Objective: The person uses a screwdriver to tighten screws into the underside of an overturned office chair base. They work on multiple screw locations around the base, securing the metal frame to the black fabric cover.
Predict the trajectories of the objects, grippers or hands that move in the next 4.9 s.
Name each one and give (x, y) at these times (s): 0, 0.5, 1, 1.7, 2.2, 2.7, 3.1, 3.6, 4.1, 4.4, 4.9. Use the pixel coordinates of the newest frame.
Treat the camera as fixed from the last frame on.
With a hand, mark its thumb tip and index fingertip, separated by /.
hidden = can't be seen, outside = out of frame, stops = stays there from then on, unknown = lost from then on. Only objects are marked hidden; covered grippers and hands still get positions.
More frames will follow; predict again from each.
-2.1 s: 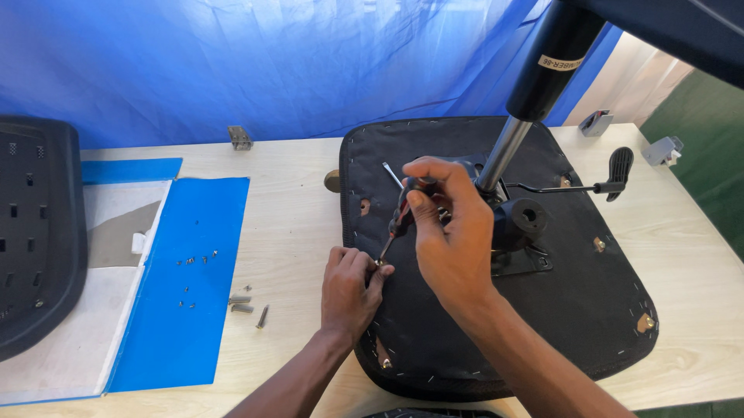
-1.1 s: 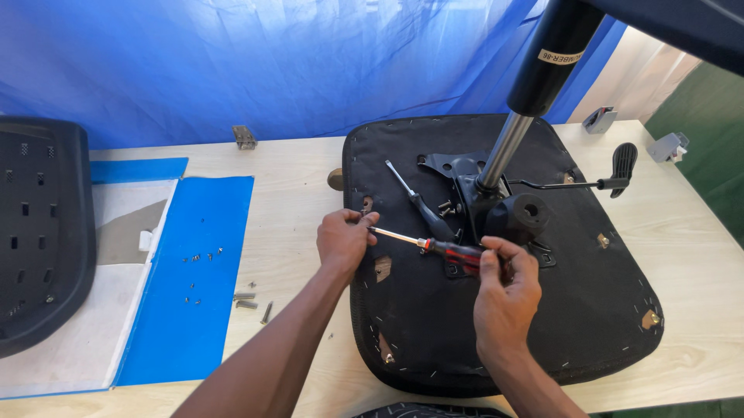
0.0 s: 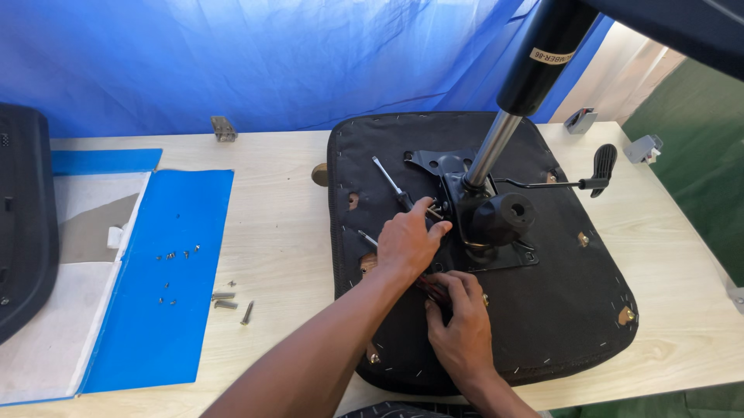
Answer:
red and black handled screwdriver: (425, 282) (413, 268) (427, 262) (424, 301) (420, 330) (425, 339) (424, 343) (416, 343) (401, 333) (405, 326) (401, 324)
left hand: (448, 224)/(427, 201) (355, 265)/(360, 237) (358, 307)/(361, 292) (376, 358)/(368, 355) (372, 363)/(371, 359) (379, 365)/(376, 357) (382, 363)/(375, 359) (380, 362)/(374, 353) (377, 365)/(377, 351) (380, 366)/(375, 358) (377, 366)/(374, 359)
right hand: (429, 302)/(433, 278) (430, 297)/(435, 272) (440, 276)/(458, 247) (430, 305)/(437, 267) (418, 341)/(420, 295) (416, 355)/(423, 305) (410, 361)/(415, 317) (405, 362)/(399, 308) (372, 341)/(400, 334) (383, 325)/(405, 311) (383, 325)/(397, 311)

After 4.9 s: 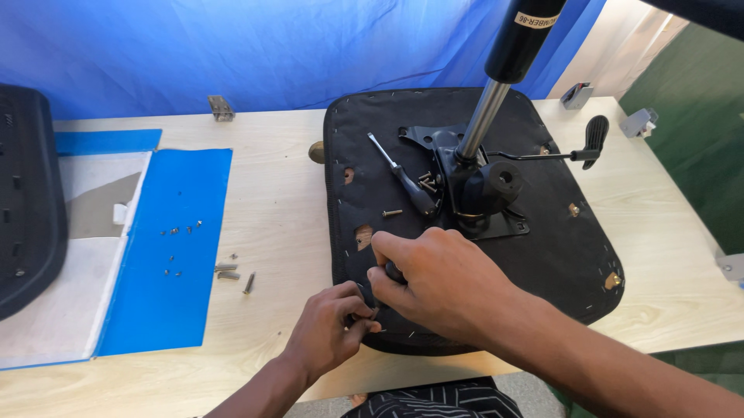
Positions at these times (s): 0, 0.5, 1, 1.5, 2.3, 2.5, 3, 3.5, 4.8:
red and black handled screwdriver: (392, 275) (377, 278) (372, 277) (383, 265) (380, 266) (378, 264) (373, 267) (380, 295) hidden
right hand: (374, 274)/(388, 265) (361, 278)/(379, 273) (358, 282)/(374, 274) (365, 264)/(376, 255) (362, 264)/(379, 258) (359, 266)/(371, 253) (353, 267)/(372, 262) (358, 298)/(376, 291) (375, 315)/(374, 291)

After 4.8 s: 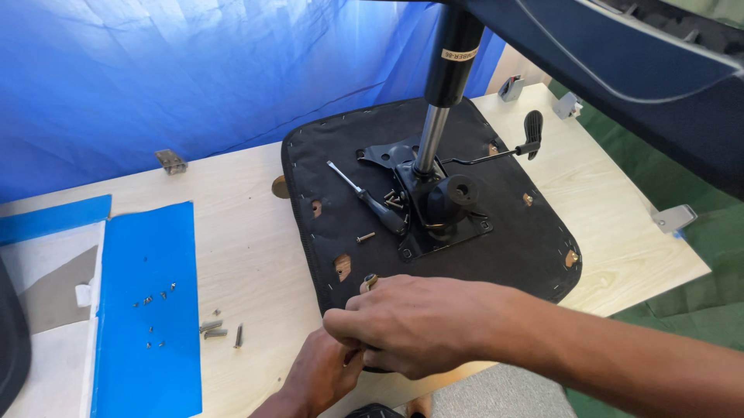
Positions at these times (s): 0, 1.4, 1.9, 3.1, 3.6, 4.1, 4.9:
red and black handled screwdriver: hidden hidden (368, 342) (354, 352) (362, 349) (370, 347) (363, 350)
right hand: (368, 365)/(362, 340) (369, 357)/(397, 347) (365, 356)/(388, 341) (373, 358)/(385, 351) (337, 337)/(376, 308) (357, 367)/(400, 348) (368, 380)/(393, 375)

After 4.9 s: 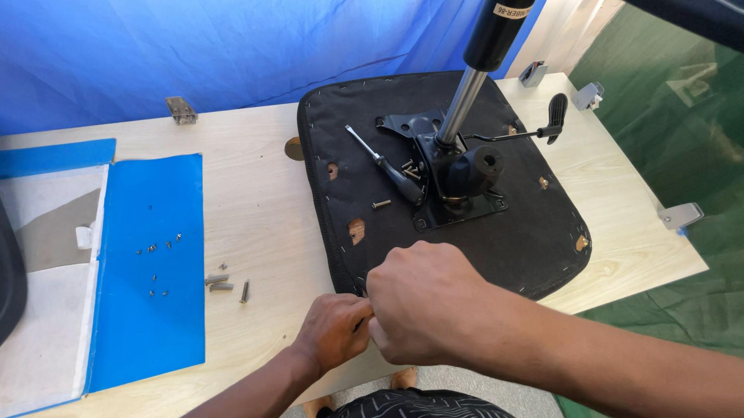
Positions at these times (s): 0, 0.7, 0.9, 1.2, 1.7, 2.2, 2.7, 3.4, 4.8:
left hand: (370, 317)/(367, 321) (387, 313)/(375, 309) (391, 313)/(373, 311) (378, 313)/(364, 311) (370, 312)/(367, 305) (373, 309)/(372, 304) (376, 311)/(377, 312) (371, 316)/(362, 319) (375, 312)/(369, 312)
right hand: (394, 323)/(417, 322) (396, 310)/(387, 300) (388, 313)/(379, 302) (388, 316)/(388, 286) (371, 307)/(409, 287) (388, 315)/(386, 295) (399, 325)/(395, 320) (367, 305)/(386, 287) (390, 340)/(387, 306)

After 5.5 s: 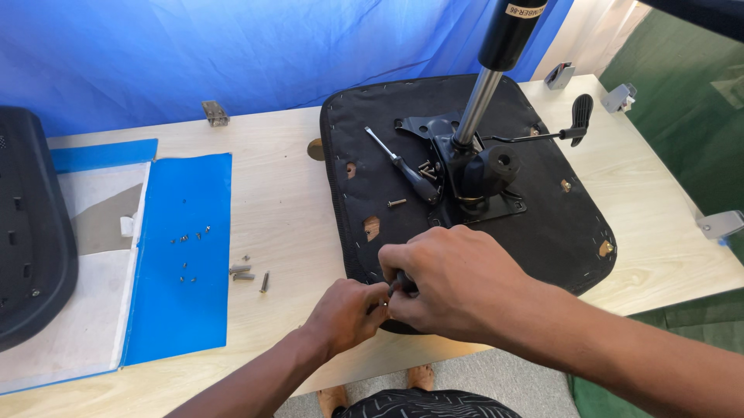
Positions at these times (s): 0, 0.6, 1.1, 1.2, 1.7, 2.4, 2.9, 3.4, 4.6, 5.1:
red and black handled screwdriver: (400, 284) (398, 289) (396, 293) (395, 292) (402, 282) (405, 268) (394, 287) (393, 290) (393, 285) hidden
right hand: (394, 302)/(401, 280) (381, 287)/(402, 275) (390, 319)/(393, 294) (381, 309)/(399, 286) (400, 305)/(406, 282) (386, 276)/(424, 270) (390, 303)/(367, 250) (401, 309)/(398, 300) (379, 300)/(362, 238) (387, 285)/(404, 273)

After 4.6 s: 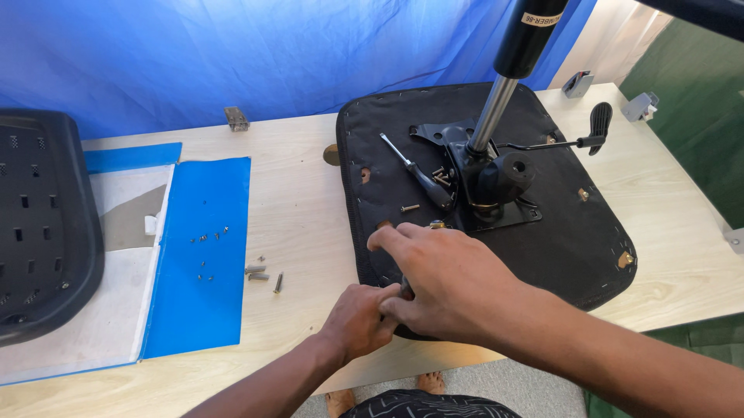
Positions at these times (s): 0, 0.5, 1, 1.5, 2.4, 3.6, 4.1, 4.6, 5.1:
right hand: (392, 304)/(377, 243) (400, 289)/(417, 278) (412, 312)/(416, 303) (398, 291)/(427, 274) (400, 287)/(413, 268) (393, 270)/(419, 266) (411, 293)/(403, 266) (396, 299)/(411, 280) (395, 312)/(396, 283)

